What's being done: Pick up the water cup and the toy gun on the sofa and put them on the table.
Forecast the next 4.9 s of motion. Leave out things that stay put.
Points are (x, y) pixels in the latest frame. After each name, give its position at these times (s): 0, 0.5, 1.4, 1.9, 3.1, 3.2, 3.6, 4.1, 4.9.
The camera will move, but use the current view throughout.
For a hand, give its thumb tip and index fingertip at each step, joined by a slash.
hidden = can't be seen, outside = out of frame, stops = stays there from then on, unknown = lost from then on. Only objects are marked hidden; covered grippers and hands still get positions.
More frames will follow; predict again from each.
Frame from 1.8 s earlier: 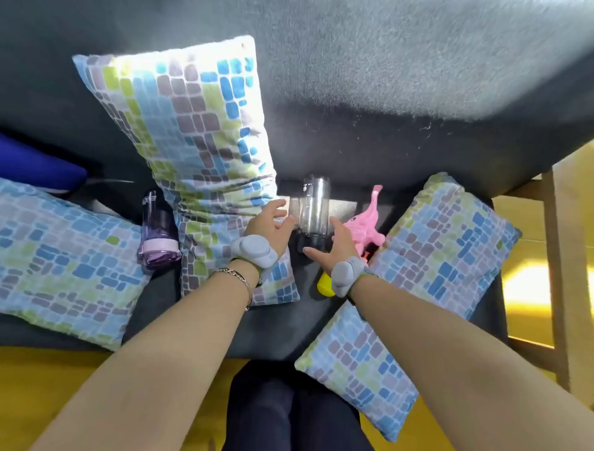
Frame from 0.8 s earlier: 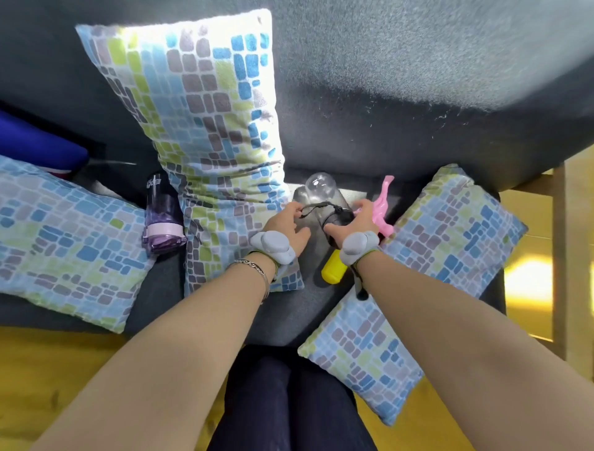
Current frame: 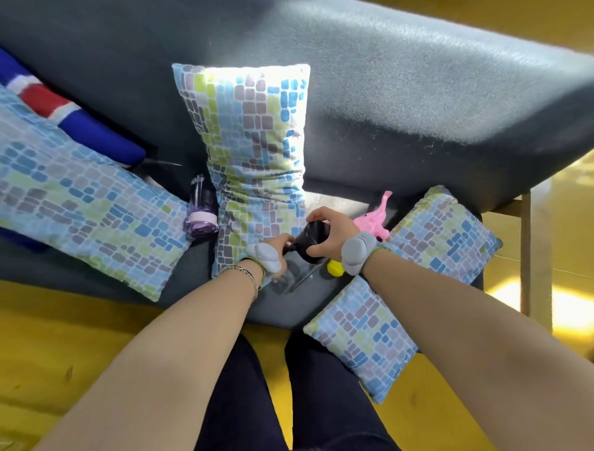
clear bottle with black lid: (299, 260) (211, 257) (157, 246) (149, 253) (173, 210) (191, 216) (213, 250) (255, 234) (251, 228)
purple water bottle: (201, 207) (201, 207) (201, 207) (207, 201) (229, 241) (235, 249) (287, 251) (331, 233) (330, 222)
left hand: (280, 263)/(292, 240) (173, 248)/(177, 242) (139, 188)/(138, 189) (140, 190)/(139, 189) (230, 267)/(227, 198) (241, 277)/(247, 217) (310, 250)/(293, 227) (359, 229)/(333, 212) (350, 216)/(332, 204)
right hand: (308, 249)/(307, 221) (218, 248)/(228, 225) (190, 213)/(216, 216) (190, 219)/(226, 214) (212, 233)/(236, 204) (228, 238)/(249, 207) (317, 210)/(320, 206) (370, 244)/(378, 241) (372, 256)/(381, 247)

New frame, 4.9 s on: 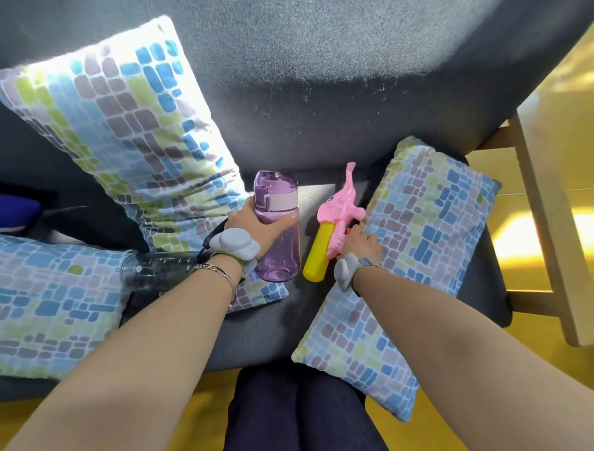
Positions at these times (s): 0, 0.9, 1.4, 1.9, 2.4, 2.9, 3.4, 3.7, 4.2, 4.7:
clear bottle with black lid: (167, 271) (287, 313) (409, 356) outside outside outside outside outside outside outside
purple water bottle: (277, 226) (322, 249) (490, 265) outside outside outside outside outside outside outside
pink and yellow elephant toy gun: (335, 221) (403, 249) (558, 271) outside outside outside outside outside outside outside
left hand: (295, 214)/(273, 203) (368, 238)/(322, 206) (584, 253)/(491, 208) outside outside outside outside outside outside outside
right hand: (347, 248)/(355, 234) (396, 278)/(415, 268) (568, 298)/(562, 307) outside outside outside outside outside outside outside

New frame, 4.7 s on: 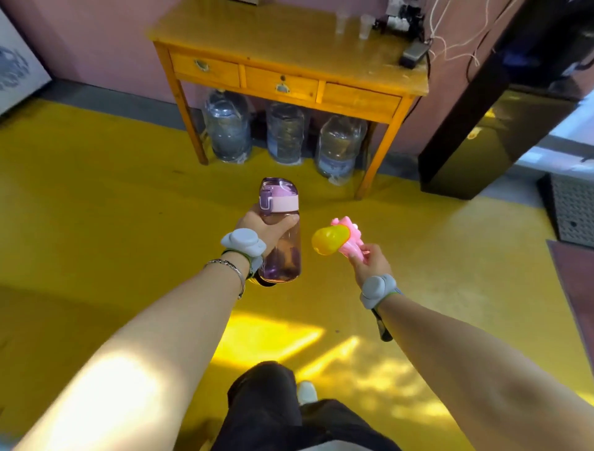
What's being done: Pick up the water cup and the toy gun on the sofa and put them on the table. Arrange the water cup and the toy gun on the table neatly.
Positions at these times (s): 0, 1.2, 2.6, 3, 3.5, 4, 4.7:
clear bottle with black lid: (264, 279) (261, 5) outside outside outside outside outside
purple water bottle: (279, 230) outside outside outside outside outside outside
pink and yellow elephant toy gun: (341, 239) (316, 16) (304, 22) stops
left hand: (294, 215)/(284, 212) outside outside outside outside outside outside
right hand: (347, 248)/(357, 249) (319, 24)/(326, 20) (302, 27)/(309, 24) (303, 20)/(310, 22) outside outside outside

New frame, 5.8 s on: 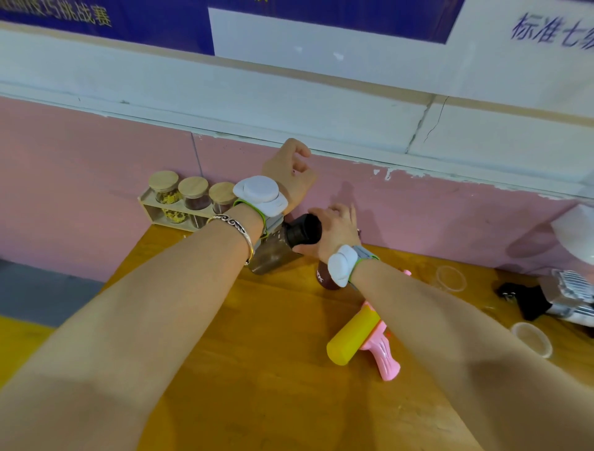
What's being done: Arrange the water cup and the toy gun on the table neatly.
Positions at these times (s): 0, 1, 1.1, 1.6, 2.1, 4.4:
clear bottle with black lid: (281, 245) (304, 228) (302, 230) (303, 213) (299, 213) (296, 215)
purple water bottle: (329, 270) (329, 270) (329, 270) (329, 270) (329, 270) (330, 223)
left hand: (307, 172)/(309, 156) (313, 226)/(293, 196) (316, 228)/(292, 202) (311, 215)/(294, 196) (311, 215)/(283, 196) (326, 247)/(313, 232)
right hand: (294, 246)/(309, 210) (316, 225)/(296, 193) (314, 225)/(293, 195) (306, 212)/(306, 184) (320, 205)/(315, 194) (317, 213)/(332, 207)

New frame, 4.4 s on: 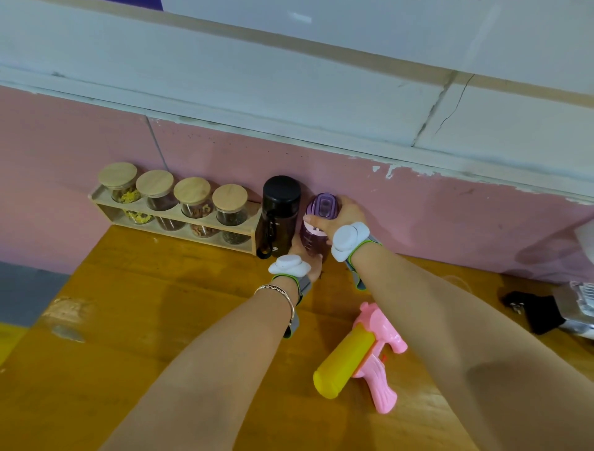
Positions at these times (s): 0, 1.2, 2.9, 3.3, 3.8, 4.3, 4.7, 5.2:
pink and yellow elephant toy gun: (366, 346) (370, 326) (366, 272) stops
clear plastic cup: hidden (467, 336) (467, 336) (467, 336) (467, 336) (472, 333) (548, 331) (536, 356)
left hand: (314, 253)/(299, 235) (381, 334)/(358, 313) (361, 285)/(364, 249) (386, 275)/(386, 244) (442, 322)/(441, 290) (441, 335)/(441, 304) (520, 359)/(507, 311) (533, 376)/(508, 332)
right hand: (303, 216)/(322, 207) (365, 369)/(372, 315) (398, 286)/(400, 290) (415, 286)/(419, 268) (457, 345)/(472, 312) (464, 345)/(481, 310) (536, 343)/(559, 306) (538, 376)/(534, 323)

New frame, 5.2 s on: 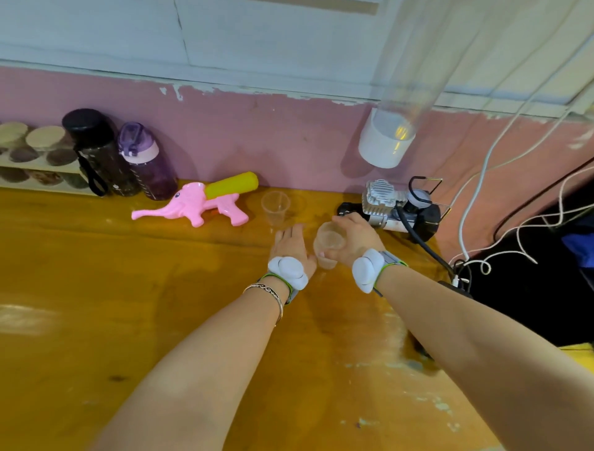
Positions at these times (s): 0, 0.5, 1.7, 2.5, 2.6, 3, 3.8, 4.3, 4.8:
pink and yellow elephant toy gun: (201, 199) (201, 199) (201, 199) (201, 199) (201, 199) (201, 199) (225, 191) (230, 195) (230, 195)
clear plastic cup: (329, 240) (314, 234) (277, 178) (292, 195) (306, 191) (328, 194) (334, 194) stops
clear plastic cup: (328, 253) (312, 241) (272, 182) (290, 200) (304, 195) (326, 199) (334, 198) stops
clear plastic cup: (276, 207) (276, 207) (252, 214) (290, 209) (304, 202) (326, 205) (333, 203) stops
left hand: (313, 251)/(303, 221) (300, 257)/(286, 220) (247, 220)/(238, 202) (290, 215)/(272, 182) (287, 213)/(271, 183) (265, 212)/(250, 192) (271, 233)/(261, 208) (270, 226)/(264, 199) (256, 260)/(250, 235)
right hand: (321, 253)/(333, 215) (301, 250)/(312, 215) (266, 181)/(278, 156) (282, 203)/(288, 172) (294, 200)/(304, 166) (316, 202)/(329, 173) (288, 198)/(298, 168) (288, 207)/(293, 179) (275, 261)/(283, 233)

